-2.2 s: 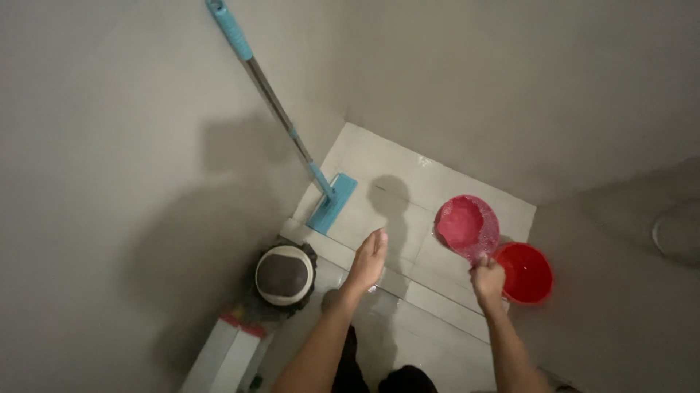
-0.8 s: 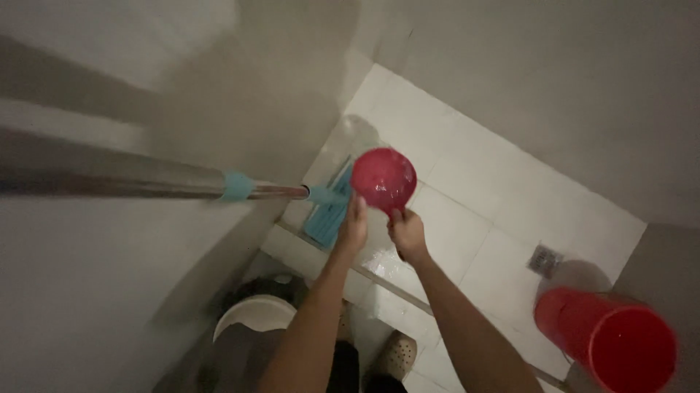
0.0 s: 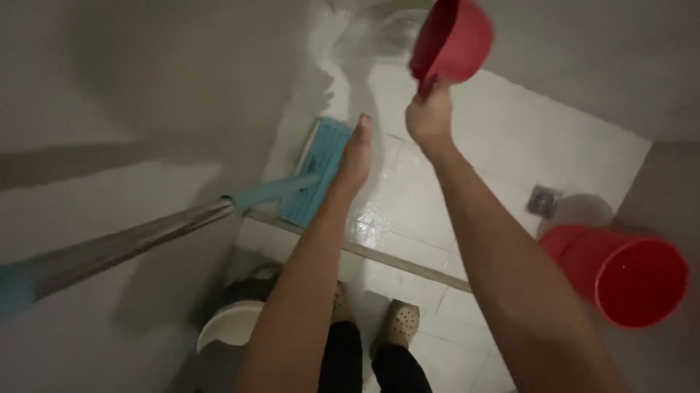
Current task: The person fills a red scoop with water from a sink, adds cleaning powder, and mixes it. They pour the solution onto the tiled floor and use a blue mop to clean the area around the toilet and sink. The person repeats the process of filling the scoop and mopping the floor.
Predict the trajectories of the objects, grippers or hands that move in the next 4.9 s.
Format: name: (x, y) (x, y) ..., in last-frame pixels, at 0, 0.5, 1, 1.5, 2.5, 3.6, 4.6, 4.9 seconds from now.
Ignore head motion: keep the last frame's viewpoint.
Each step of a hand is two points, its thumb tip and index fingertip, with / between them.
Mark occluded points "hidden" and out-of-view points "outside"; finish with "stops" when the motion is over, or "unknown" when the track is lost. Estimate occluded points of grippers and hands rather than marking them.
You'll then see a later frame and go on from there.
red water scoop: (451, 44) (484, 51) (500, 109) (609, 326) hidden hidden hidden hidden
left hand: (363, 120)/(365, 115) (398, 116)/(396, 115) (421, 146)/(420, 143) (410, 276)/(421, 269) outside outside outside outside
right hand: (421, 98)/(428, 73) (448, 131)/(461, 107) (463, 166)/(469, 160) (505, 317)/(492, 309) outside outside outside outside

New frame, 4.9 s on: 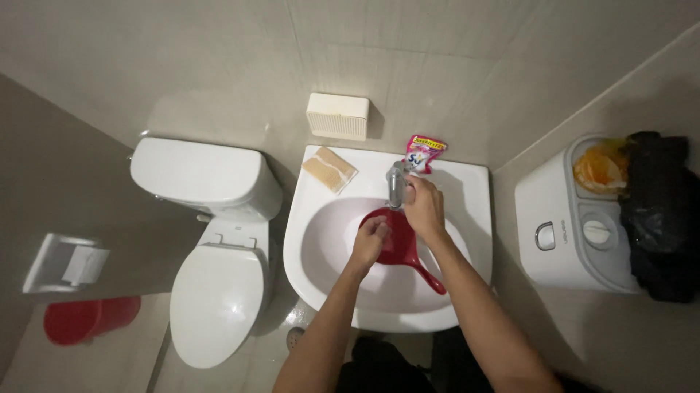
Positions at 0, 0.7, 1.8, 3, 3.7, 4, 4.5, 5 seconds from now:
chrome faucet lever: (398, 177) (381, 163) hidden hidden hidden hidden hidden hidden
left hand: (384, 224)/(387, 219) (374, 212)/(377, 207) outside outside outside outside outside outside
right hand: (411, 187)/(409, 176) (395, 184)/(396, 175) outside outside outside outside outside outside

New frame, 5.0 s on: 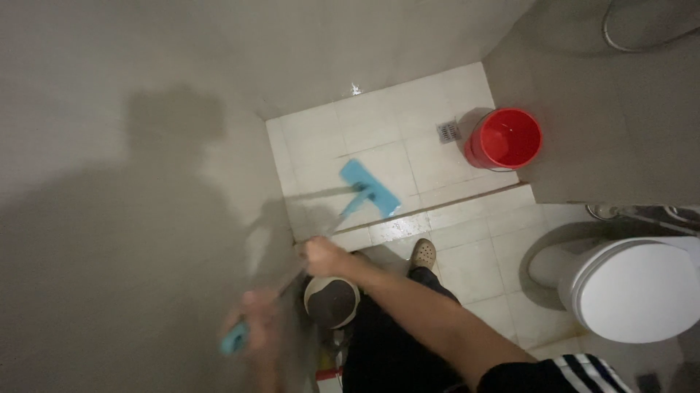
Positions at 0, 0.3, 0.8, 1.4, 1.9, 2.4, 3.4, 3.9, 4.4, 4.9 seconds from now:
blue flat mop: (326, 236) (291, 236) (349, 240) (335, 237) (253, 254) (359, 209) (263, 207) (267, 211) (296, 197) (305, 205)
left hand: (251, 299)/(262, 301) (229, 299)/(235, 306) (299, 293)/(311, 307) (300, 281)/(305, 288) (198, 287)/(218, 297) (341, 269)/(345, 278) (213, 288)/(230, 287) (198, 256)/(209, 278) (223, 251)/(231, 275) (211, 263)/(228, 278)
right hand: (310, 266)/(312, 261) (271, 265)/(268, 260) (339, 258)/(335, 248) (323, 252)/(320, 245) (261, 259)/(258, 250) (349, 228)/(352, 224) (263, 242)/(258, 231) (270, 229)/(276, 225) (291, 221)/(292, 215) (289, 231)/(297, 220)

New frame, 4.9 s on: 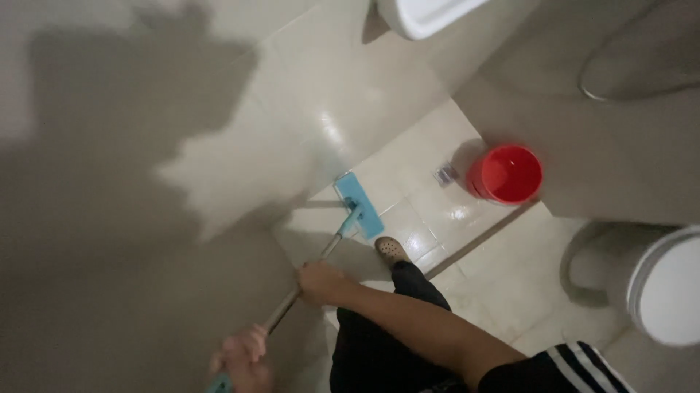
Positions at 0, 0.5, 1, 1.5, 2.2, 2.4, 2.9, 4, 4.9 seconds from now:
blue flat mop: (315, 267) (394, 223) (412, 229) (470, 171) (510, 126) (492, 125) (480, 137) (510, 198) (451, 200)
left hand: (235, 344)/(253, 354) (353, 264)/(351, 281) (366, 273)/(365, 292) (439, 190)/(434, 205) (535, 147)/(517, 153) (504, 129)/(482, 136) (480, 125)/(462, 135) (499, 180)/(492, 186) (436, 234)/(429, 259)
right hand: (304, 296)/(310, 283) (369, 241)/(371, 236) (388, 250)/(387, 243) (431, 195)/(430, 188) (460, 150)/(461, 154) (437, 147)/(440, 152) (432, 160)/(434, 163) (452, 210)/(458, 212) (412, 224)/(415, 222)

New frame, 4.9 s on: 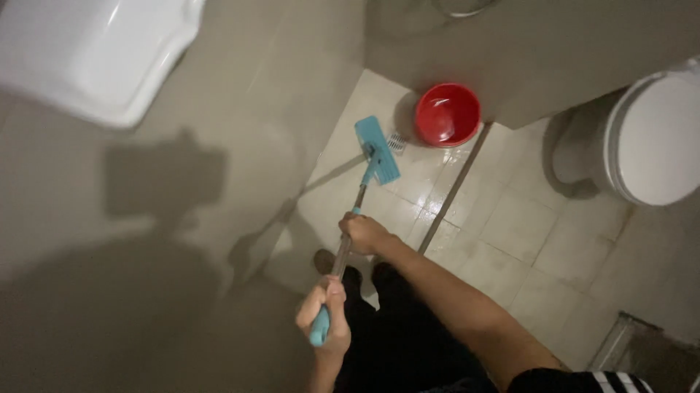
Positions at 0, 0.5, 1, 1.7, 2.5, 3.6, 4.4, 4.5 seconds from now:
blue flat mop: (355, 213) (262, 300) (231, 319) (250, 321) (237, 362) (210, 386) (276, 323) (276, 326)
left hand: (327, 285)/(333, 306) outside outside outside outside outside (297, 286)/(298, 289) (295, 285)/(297, 287)
right hand: (344, 239)/(347, 234) (278, 317)/(272, 309) (257, 325)/(250, 318) (285, 334)/(283, 329) (269, 360)/(263, 355) (261, 376)/(253, 365) (281, 381)/(284, 384) (282, 391)/(279, 392)

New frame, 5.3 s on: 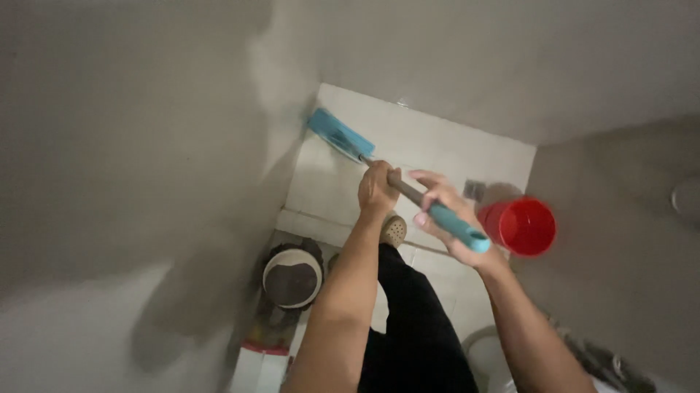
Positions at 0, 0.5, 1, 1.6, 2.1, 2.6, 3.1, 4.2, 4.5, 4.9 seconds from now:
blue flat mop: (394, 180) (403, 221) (429, 215) (415, 231) (438, 224) (465, 244) (486, 290) (482, 311) (491, 320) (513, 325)
left hand: (399, 167)/(391, 174) (408, 218)/(399, 211) (420, 214)/(414, 201) (403, 220)/(394, 218) (430, 213)/(420, 207) (465, 227)/(457, 219) (471, 266)/(465, 263) (462, 288)/(457, 283) (470, 297)/(465, 292) (494, 299)/(485, 296)
right hand: (411, 222)/(423, 217) (457, 260)/(471, 266) (492, 232)/(510, 226) (471, 236)/(486, 242) (487, 241)/(496, 234) (507, 300)/(511, 294) (540, 364)/(555, 363) outside outside outside

